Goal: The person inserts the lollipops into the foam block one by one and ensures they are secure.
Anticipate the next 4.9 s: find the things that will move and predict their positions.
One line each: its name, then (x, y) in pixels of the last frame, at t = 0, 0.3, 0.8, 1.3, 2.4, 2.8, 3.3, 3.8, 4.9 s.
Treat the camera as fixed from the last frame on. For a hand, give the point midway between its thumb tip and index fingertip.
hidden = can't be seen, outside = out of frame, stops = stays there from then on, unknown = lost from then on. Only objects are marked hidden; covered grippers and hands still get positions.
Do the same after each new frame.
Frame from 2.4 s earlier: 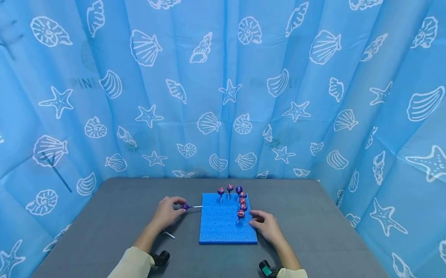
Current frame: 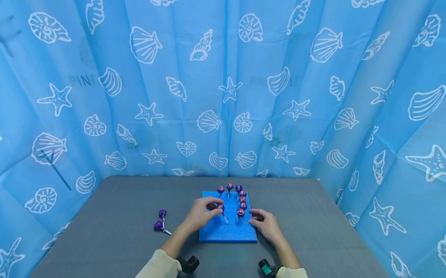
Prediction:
purple-wrapped lollipop: (222, 210) (224, 211) (228, 212) (232, 217) stops
left hand: (227, 207) (230, 208) (236, 210) (240, 215) (225, 217) (211, 218) (193, 215) (184, 216) (173, 210)

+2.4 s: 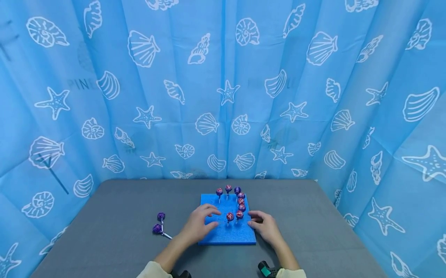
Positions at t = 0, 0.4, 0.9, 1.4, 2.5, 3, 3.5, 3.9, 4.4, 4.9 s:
purple-wrapped lollipop: (161, 219) (161, 219) hidden hidden (162, 218) (165, 217) (169, 215) (173, 214) (179, 211) (190, 207)
left hand: (224, 219) (210, 220) (192, 217) (183, 218) (172, 213) (175, 213) (178, 214) (182, 212) (189, 207) (198, 203)

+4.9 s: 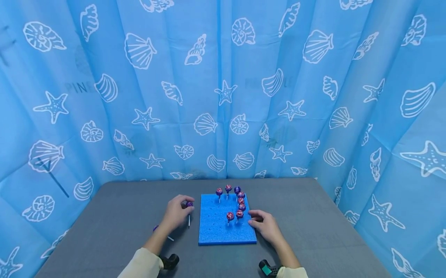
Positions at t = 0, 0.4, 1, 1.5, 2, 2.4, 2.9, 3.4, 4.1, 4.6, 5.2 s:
purple-wrapped lollipop: (190, 208) (199, 205) (208, 204) (213, 204) (216, 206) (217, 207) stops
left hand: (197, 204) (206, 201) (214, 200) (219, 200) (222, 202) (224, 205) (226, 208) (226, 208) (221, 208) (211, 210) (196, 209)

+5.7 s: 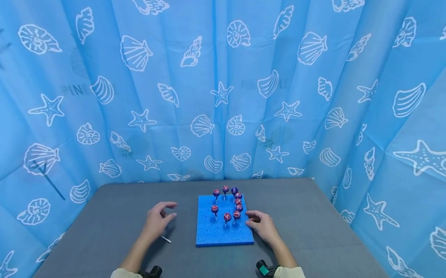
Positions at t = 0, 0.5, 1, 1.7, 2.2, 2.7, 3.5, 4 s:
purple-wrapped lollipop: (163, 237) (163, 237) (158, 232) (161, 228) (171, 218) (177, 211) (194, 205) (199, 205)
left hand: (180, 210) (169, 217) (164, 223) (170, 222) (177, 212) (182, 207) (198, 201) (204, 200)

